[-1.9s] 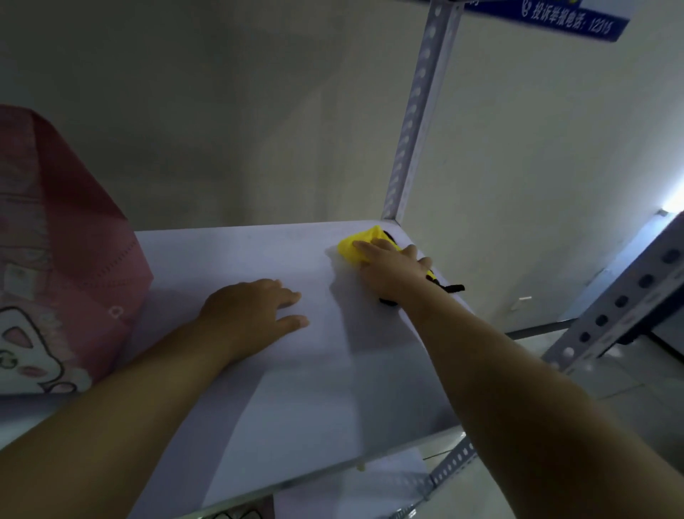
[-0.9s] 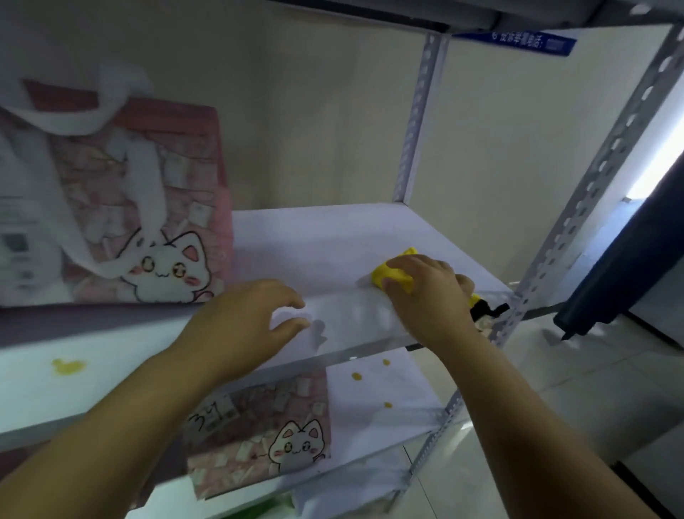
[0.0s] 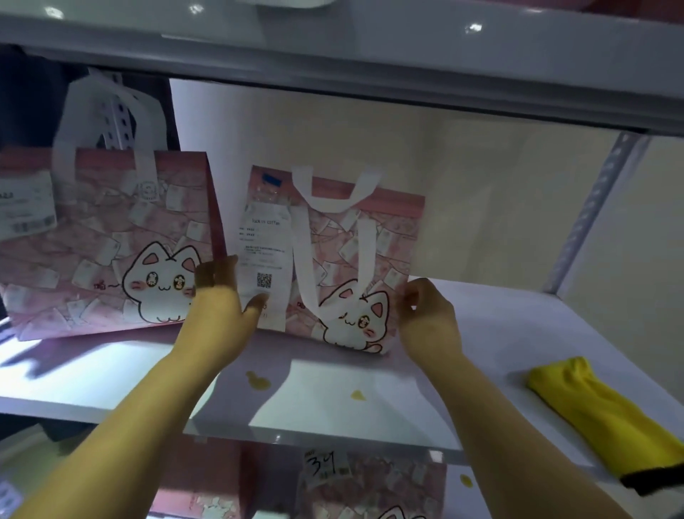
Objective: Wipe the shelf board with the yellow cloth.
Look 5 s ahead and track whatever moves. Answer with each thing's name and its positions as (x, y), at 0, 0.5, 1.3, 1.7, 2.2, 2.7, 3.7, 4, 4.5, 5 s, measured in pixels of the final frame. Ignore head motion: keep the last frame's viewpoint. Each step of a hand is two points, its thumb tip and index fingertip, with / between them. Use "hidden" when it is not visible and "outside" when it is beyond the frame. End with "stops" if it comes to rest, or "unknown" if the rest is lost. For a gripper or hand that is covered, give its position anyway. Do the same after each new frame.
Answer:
yellow cloth with black trim: (611, 423) (611, 423) (585, 411) (586, 408) (521, 412) (385, 391) (258, 370) (245, 389) (176, 375) (350, 395)
pink cat bag with long receipt 046: (329, 262) (422, 263) (448, 262) stops
left hand: (265, 295)/(238, 255) (365, 290)/(354, 263) (417, 326)/(406, 299) (460, 378)/(450, 353) (398, 452)/(390, 435) (184, 442)/(178, 417) (111, 413)/(87, 401) (105, 409)/(89, 389) (105, 408)/(92, 387) (140, 406)/(119, 412)
right hand: (400, 291)/(399, 297) (503, 290)/(500, 283) (564, 350)/(571, 341) (551, 405)/(564, 369) (506, 412)/(509, 372) (357, 387)/(375, 351) (241, 365)/(249, 348) (231, 384)/(241, 356) (151, 372)/(174, 351) (332, 380)/(351, 359)

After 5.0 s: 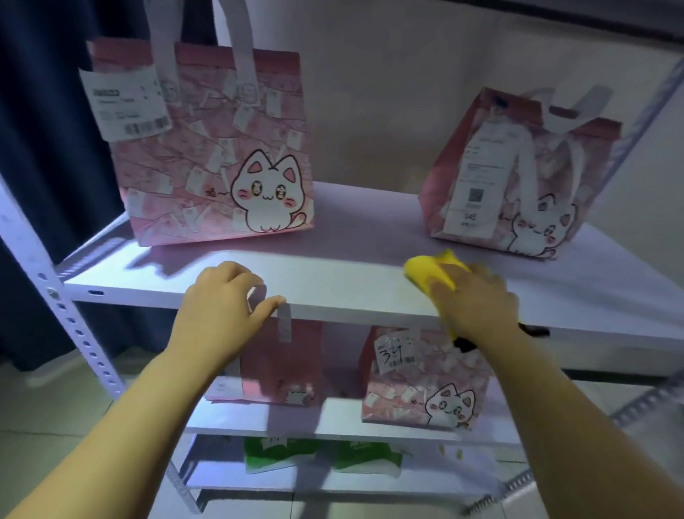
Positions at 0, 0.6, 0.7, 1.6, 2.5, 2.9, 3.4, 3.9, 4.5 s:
yellow cloth with black trim: (449, 287) (454, 291) (470, 290) (367, 293) (367, 293) (367, 293) (367, 293) (386, 299) (608, 461)
pink cat bag with label JB022: (208, 144) (208, 144) (208, 144) (208, 144) (288, 153) (286, 152) (274, 158) stops
left hand: (281, 295)/(260, 301) (312, 299)/(304, 291) (311, 300)/(305, 288) (209, 257)/(173, 217) (239, 235)/(209, 210) (227, 236)/(203, 202) (283, 291)/(279, 277) (341, 333)/(333, 318) (546, 478)/(535, 457)
right hand: (431, 276)/(438, 262) (440, 283)/(444, 266) (455, 281)/(462, 268) (314, 226)/(329, 197) (328, 209)/(351, 188) (342, 193)/(356, 178) (379, 260)/(381, 252) (387, 319)/(379, 279) (631, 480)/(593, 436)

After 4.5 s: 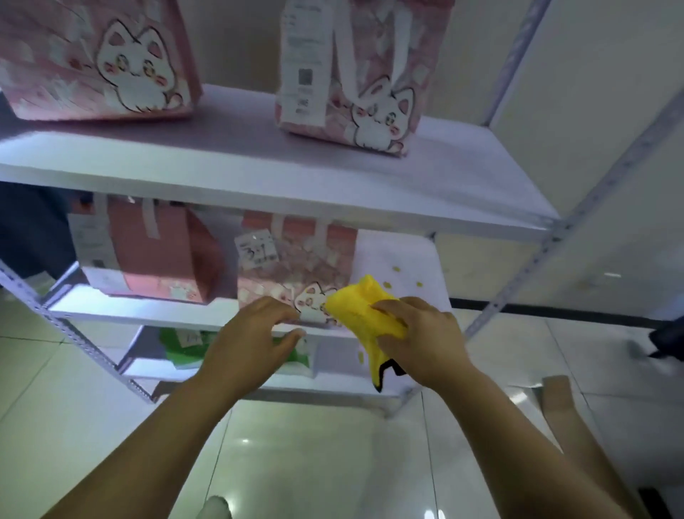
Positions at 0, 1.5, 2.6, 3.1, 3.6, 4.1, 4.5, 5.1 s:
yellow cloth with black trim: (370, 321) (403, 307) (412, 296) (396, 299) (376, 278) (387, 301) (406, 311) (415, 310)
left hand: (301, 329)/(300, 314) (382, 328)/(377, 318) (382, 323)/(377, 317) (382, 322)/(378, 315) (378, 320)/(380, 319) (383, 322)/(378, 315) (381, 324)/(374, 319) (350, 325)/(347, 317)
right hand: (383, 335)/(373, 305) (389, 307)/(394, 289) (408, 292)/(411, 277) (392, 300)/(390, 282) (370, 282)/(367, 264) (382, 303)/(377, 286) (398, 310)/(399, 293) (372, 304)/(369, 299)

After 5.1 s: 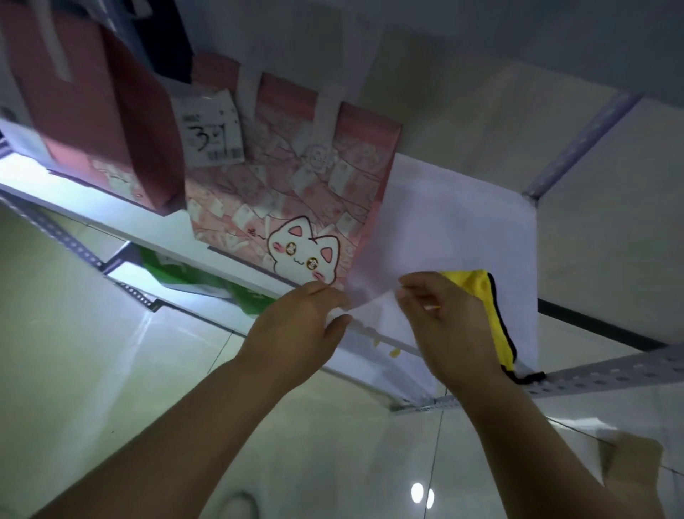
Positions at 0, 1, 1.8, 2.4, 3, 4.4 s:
yellow cloth with black trim: (483, 316) (483, 316) (483, 316) (469, 308) (400, 354) (243, 252)
pink cat bag with label 39: (289, 182) (304, 185) (386, 173) (367, 177) stops
left hand: (347, 314)/(349, 297) (232, 235)/(202, 184) (302, 247)/(289, 192) (333, 313)/(330, 277) (307, 359)/(298, 324) (149, 240)/(149, 237)
right hand: (401, 288)/(397, 278) (315, 280)/(352, 233) (403, 251)/(448, 212) (449, 318)/(479, 289) (397, 369)/(405, 326) (216, 241)/(209, 207)

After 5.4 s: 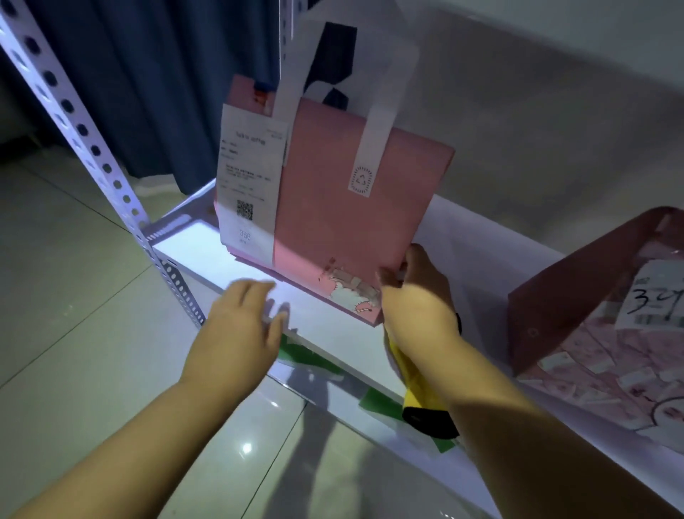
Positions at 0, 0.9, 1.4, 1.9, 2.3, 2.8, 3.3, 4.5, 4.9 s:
yellow cloth with black trim: (419, 380) (419, 380) (416, 364) (407, 355) (320, 308) (285, 266) (264, 208) (276, 248) (288, 309)
plain pink bag with receipt 366: (326, 203) (433, 210) (448, 219) stops
left hand: (282, 311)/(275, 282) (362, 264)/(327, 213) (358, 297)/(335, 263) (308, 344)/(300, 313) (242, 334)/(231, 300) (184, 290)/(187, 254) (172, 278)/(190, 235) (180, 290)/(190, 243) (188, 334)/(195, 299)
right hand: (380, 264)/(392, 256) (485, 269)/(537, 238) (437, 331)/(474, 296) (392, 344)/(393, 313) (298, 307)/(292, 273) (243, 253)/(247, 226) (217, 193)/(225, 174) (233, 241)/(230, 214) (239, 315)/(237, 284)

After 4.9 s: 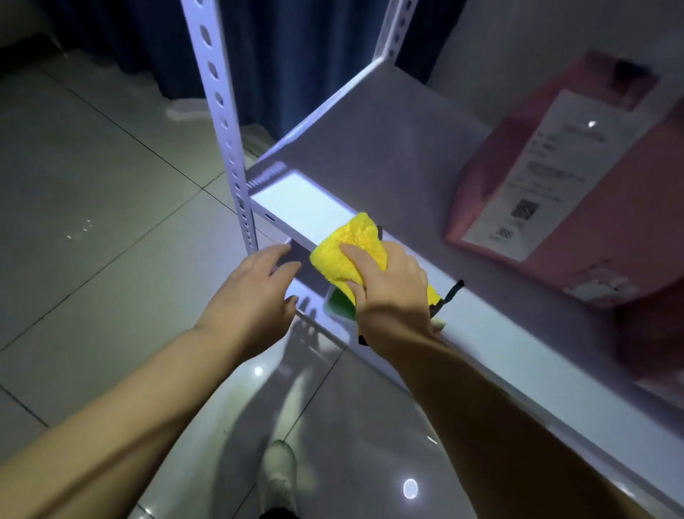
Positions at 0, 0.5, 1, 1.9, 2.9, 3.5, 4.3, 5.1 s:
yellow cloth with black trim: (361, 268) (451, 459) outside (579, 482) (553, 444) (568, 418) (568, 468) (574, 492)
green Mister Pizza bag with small label: (441, 368) (441, 368) (441, 368) (441, 368) (441, 368) (441, 368) (441, 368) (483, 357)
left hand: (293, 294)/(295, 257) (375, 474)/(375, 435) outside (510, 458)/(516, 435) (500, 449)/(502, 426) (501, 448)/(498, 431) (501, 450)/(498, 434) (443, 379)/(427, 359)
right hand: (349, 281)/(346, 246) (455, 476)/(447, 431) outside (583, 482)/(597, 468) (543, 439)/(554, 419) (562, 410)/(573, 395) (552, 451)/(559, 436) (513, 404)/(514, 394)

